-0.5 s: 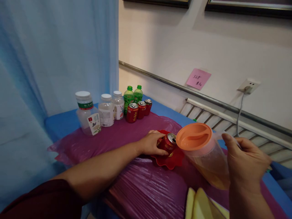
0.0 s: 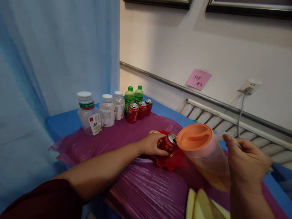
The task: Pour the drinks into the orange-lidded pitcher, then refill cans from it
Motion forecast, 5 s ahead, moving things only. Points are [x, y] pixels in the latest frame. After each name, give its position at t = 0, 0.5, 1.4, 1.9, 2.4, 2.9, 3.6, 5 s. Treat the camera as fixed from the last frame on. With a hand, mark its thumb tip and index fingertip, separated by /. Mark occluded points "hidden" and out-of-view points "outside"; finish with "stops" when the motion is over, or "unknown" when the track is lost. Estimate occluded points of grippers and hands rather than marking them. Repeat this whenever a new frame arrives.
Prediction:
orange-lidded pitcher: [206, 155] [206, 154] [206, 155] [206, 155] [206, 154] [208, 149] [211, 144] [219, 146]
red drink can: [168, 144] [168, 144] [168, 144] [168, 144] [168, 143] [168, 142] [167, 139] [166, 138]
left hand: [169, 157]/[170, 142] [169, 157]/[170, 143] [169, 157]/[170, 142] [169, 157]/[170, 143] [169, 156]/[170, 142] [169, 153]/[171, 137] [169, 148]/[169, 134] [169, 147]/[169, 133]

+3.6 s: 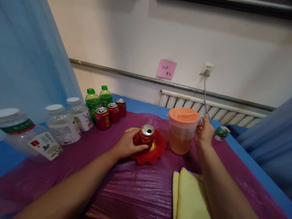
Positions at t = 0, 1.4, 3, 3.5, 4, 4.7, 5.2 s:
orange-lidded pitcher: [182, 130] [189, 130] stops
red drink can: [146, 137] [145, 137] hidden [228, 139] [230, 141] stops
left hand: [148, 147]/[146, 132] [147, 146]/[145, 132] [143, 136]/[143, 130] [144, 137]/[143, 131] [136, 130]/[137, 124] [128, 120]/[127, 116] [129, 132]/[123, 133]
right hand: [206, 115]/[202, 125] [160, 131]/[163, 121] unknown

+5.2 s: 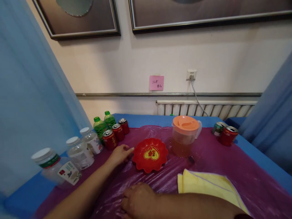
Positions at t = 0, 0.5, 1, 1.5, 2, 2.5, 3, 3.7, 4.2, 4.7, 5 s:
red drink can: [109, 139] [109, 139] [109, 139] [109, 139] [109, 139] [109, 139] [110, 139] [146, 139] [149, 139] [150, 141] [152, 143]
red scalloped plate: [151, 155] [152, 151] [157, 152] [157, 153] [158, 152] [160, 157] stops
left hand: [135, 147]/[130, 149] [142, 150]/[140, 149] [150, 151]/[147, 151] [144, 151]/[143, 152] [147, 150]/[145, 151] [120, 142]/[114, 135] [116, 138]/[105, 134] [154, 141]/[144, 131] [146, 146]/[149, 135] [152, 148]/[148, 136] [155, 150]/[151, 139]
right hand: outside/[124, 210] outside/[127, 208] outside/[127, 209] outside/[128, 211] outside/[129, 211] outside/[123, 211] outside/[122, 212] [150, 148]/[154, 133] [147, 148]/[153, 132] [193, 118]/[197, 112] [199, 116]/[198, 123]

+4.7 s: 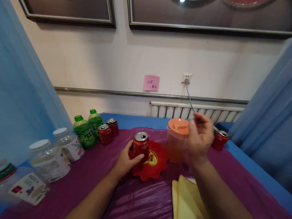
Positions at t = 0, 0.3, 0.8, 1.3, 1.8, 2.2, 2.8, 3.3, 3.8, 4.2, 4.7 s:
orange-lidded pitcher: [178, 140] [179, 140] [179, 140] [178, 141] [177, 146] [173, 148] [174, 150] [174, 152] stops
red drink can: [141, 147] [144, 149] [145, 151] [146, 152] [147, 154] [144, 152] [147, 155] stops
left hand: [144, 155]/[140, 141] [147, 157]/[143, 144] [148, 159]/[145, 145] [148, 163]/[145, 147] [149, 166]/[146, 150] [147, 164]/[144, 148] [149, 168]/[147, 149] [150, 168]/[147, 151] [150, 169]/[147, 150] stops
right hand: [192, 122]/[196, 116] [195, 120]/[193, 128] [194, 124]/[193, 132] [188, 121]/[193, 130] [183, 125]/[192, 133] [178, 127]/[187, 135] [179, 128]/[188, 136] [177, 130]/[188, 137] stops

